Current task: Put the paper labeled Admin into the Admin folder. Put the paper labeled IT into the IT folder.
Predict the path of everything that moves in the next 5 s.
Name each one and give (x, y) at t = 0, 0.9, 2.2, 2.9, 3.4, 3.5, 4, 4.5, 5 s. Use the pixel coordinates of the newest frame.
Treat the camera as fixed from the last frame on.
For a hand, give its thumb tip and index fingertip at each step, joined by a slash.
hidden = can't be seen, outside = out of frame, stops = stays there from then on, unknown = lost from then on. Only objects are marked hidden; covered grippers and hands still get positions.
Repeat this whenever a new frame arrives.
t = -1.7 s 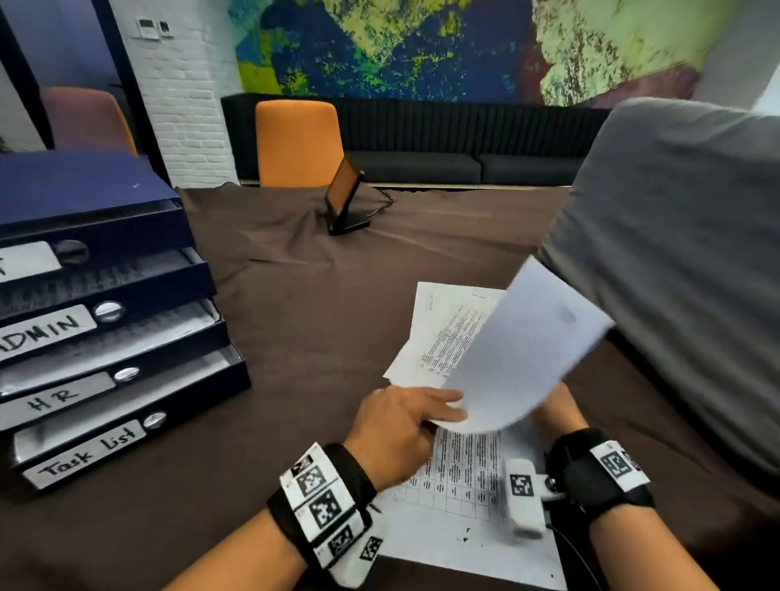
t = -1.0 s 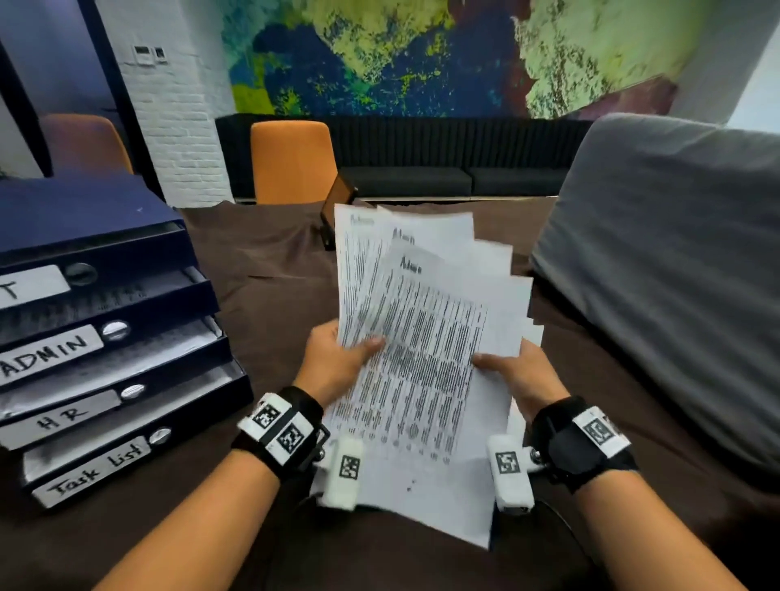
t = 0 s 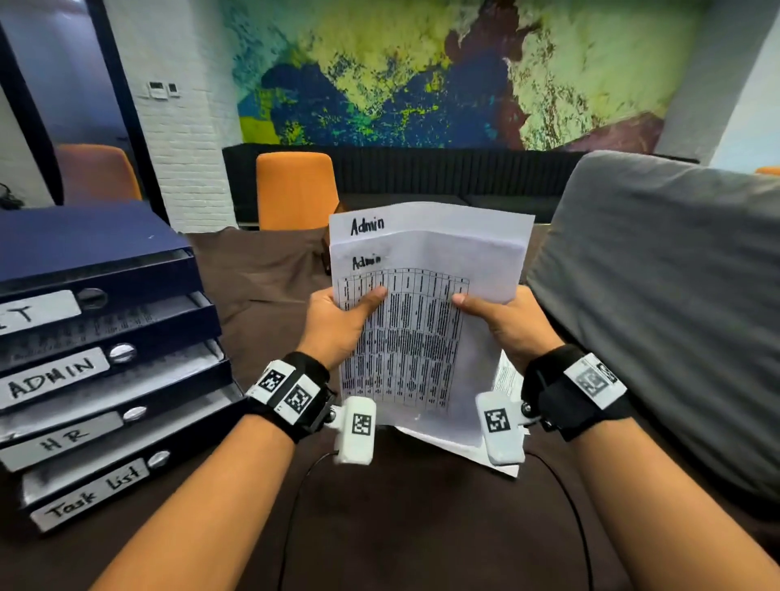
stack of papers labeled Admin: (422, 323) (396, 309) (208, 364) (121, 326) (108, 322) stops
stack of papers labeled IT: (502, 388) (502, 388) (502, 388) (502, 388) (502, 388) (502, 388) (464, 384) (475, 386) (456, 420)
left hand: (383, 287)/(378, 279) (346, 281)/(340, 270) (32, 375)/(82, 362) outside/(38, 392) (205, 353)/(218, 377) (261, 359)/(269, 378) (406, 384)/(396, 378) (419, 389)/(410, 386) (385, 376)/(389, 381)
right hand: (454, 298)/(457, 279) (450, 344)/(451, 343) (244, 358)/(217, 363) (115, 311)/(120, 346) (228, 345)/(233, 359) (287, 349)/(294, 358) (511, 376)/(527, 391) (507, 414)/(515, 416) (511, 451)/(505, 446)

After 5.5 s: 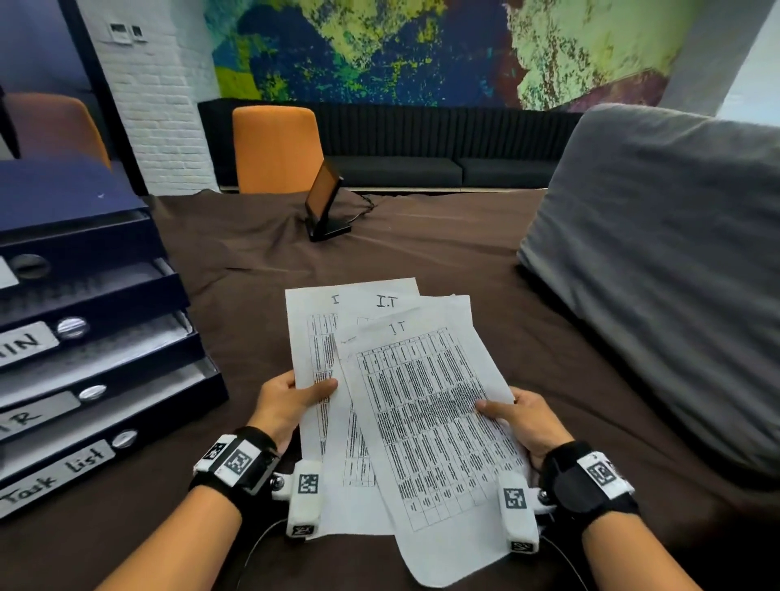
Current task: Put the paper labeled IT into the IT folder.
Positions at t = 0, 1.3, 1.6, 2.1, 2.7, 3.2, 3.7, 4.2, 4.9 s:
stack of papers labeled IT: (408, 414) (396, 408) (401, 374) (414, 287) (408, 256) (418, 244) (406, 266) (312, 261) (272, 266)
left hand: (336, 384)/(329, 373) (320, 347)/(332, 337) (359, 324)/(352, 316) (359, 256)/(355, 246) (353, 222)/(346, 208) (372, 267)/(366, 279) (365, 294)/(362, 288) (312, 285)/(282, 319) (185, 276)/(216, 279)
right hand: (476, 405)/(473, 400) (442, 395)/(443, 372) (444, 337)/(439, 331) (456, 284)/(457, 263) (453, 267)/(449, 256) (452, 272)/(450, 259) (437, 308)/(439, 295) (415, 354)/(410, 348) (344, 308)/(332, 301)

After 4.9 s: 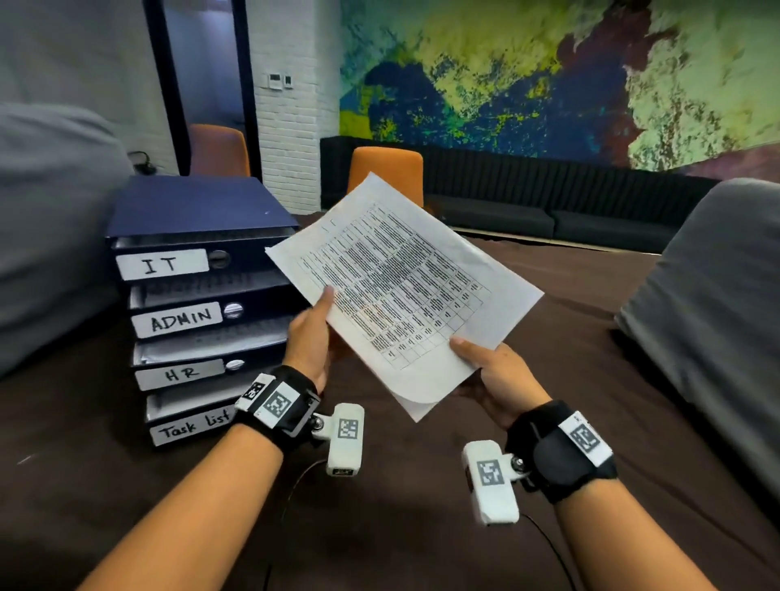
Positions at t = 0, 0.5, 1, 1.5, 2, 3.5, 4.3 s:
stack of papers labeled IT: (400, 290) (289, 281) (263, 251) (231, 214) (220, 254) (235, 234) hidden
left hand: (327, 285)/(345, 292) (142, 248)/(221, 233) (218, 260)/(246, 260) (191, 239)/(246, 248) (238, 273)/(248, 277) (214, 260)/(201, 223) (184, 237)/(203, 213)
right hand: (450, 337)/(440, 329) (338, 285)/(308, 292) (287, 233)/(258, 235) (226, 203)/(211, 214) (256, 234)/(251, 270) (256, 278)/(259, 262) (250, 238)/(246, 223)

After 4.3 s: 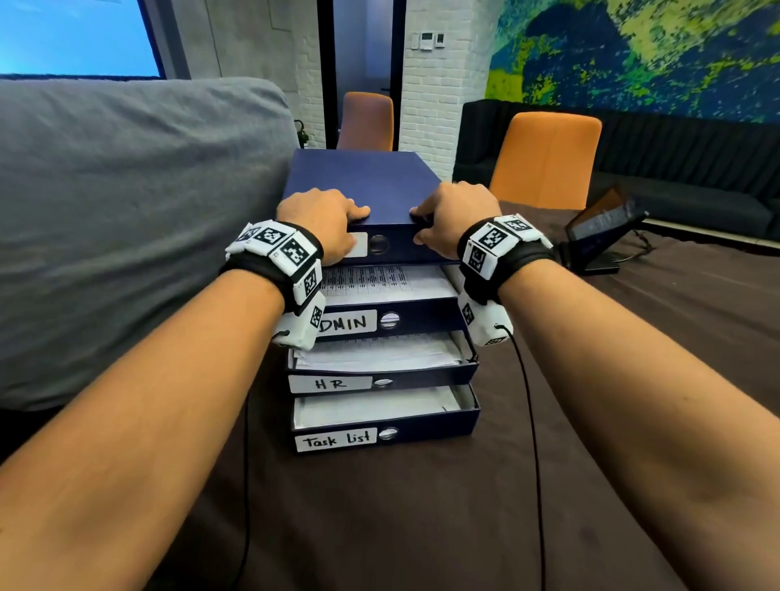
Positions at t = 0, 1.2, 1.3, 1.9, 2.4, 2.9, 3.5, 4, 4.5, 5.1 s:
blue drawer labeled ADMIN: (389, 320) (376, 290) (376, 286) stops
blue drawer labeled HR: (383, 383) (383, 383) (383, 383) (383, 383) (381, 364) (390, 344) (373, 316) stops
left hand: (348, 229)/(369, 200) (361, 283)/(361, 211) (357, 278)/(360, 212) (333, 266)/(282, 204) (368, 258)/(361, 209) (370, 248)/(366, 218) (364, 260)/(365, 217) (369, 267)/(367, 212) (319, 273)/(260, 215) (316, 333)/(294, 309)
right hand: (417, 234)/(412, 214) (412, 286)/(418, 224) (413, 281)/(418, 222) (390, 318)/(406, 270) (388, 354)/(399, 339) (338, 369)/(353, 370) (340, 376)/(358, 351) (385, 444)/(395, 410) (379, 428)/(403, 412) (375, 426)/(393, 406)

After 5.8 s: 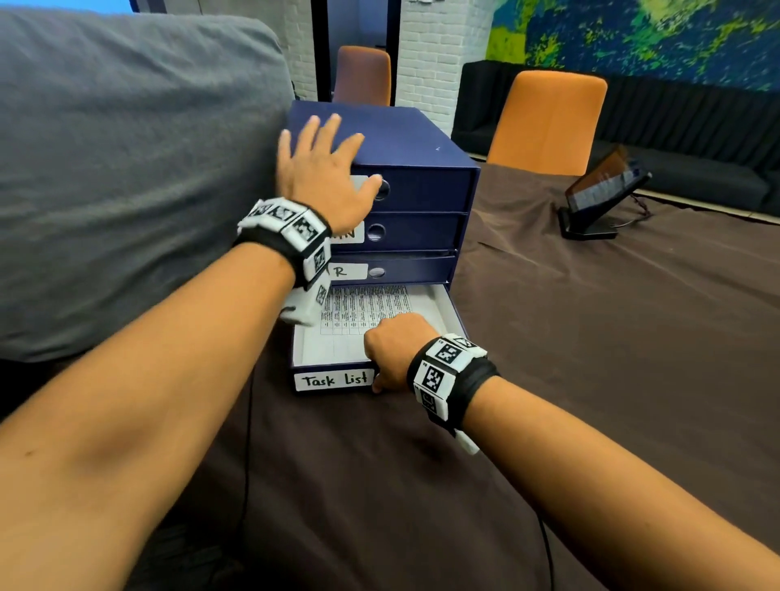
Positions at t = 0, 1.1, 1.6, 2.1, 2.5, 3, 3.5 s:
blue drawer labeled Task list: (378, 378) (369, 372) (372, 365) (372, 361) (369, 342) (368, 300) (370, 294)
left hand: (378, 174)/(359, 131) (418, 177)/(389, 144) (381, 168)/(381, 163) (369, 168)/(374, 155) (370, 168)/(373, 160) (370, 159)/(372, 154) (368, 167)/(373, 154)
right hand: (372, 382)/(381, 359) (363, 374)/(366, 363) (368, 363)/(364, 357) (366, 360)/(366, 348) (364, 338)/(358, 317) (375, 298)/(375, 300) (365, 318)/(378, 309)

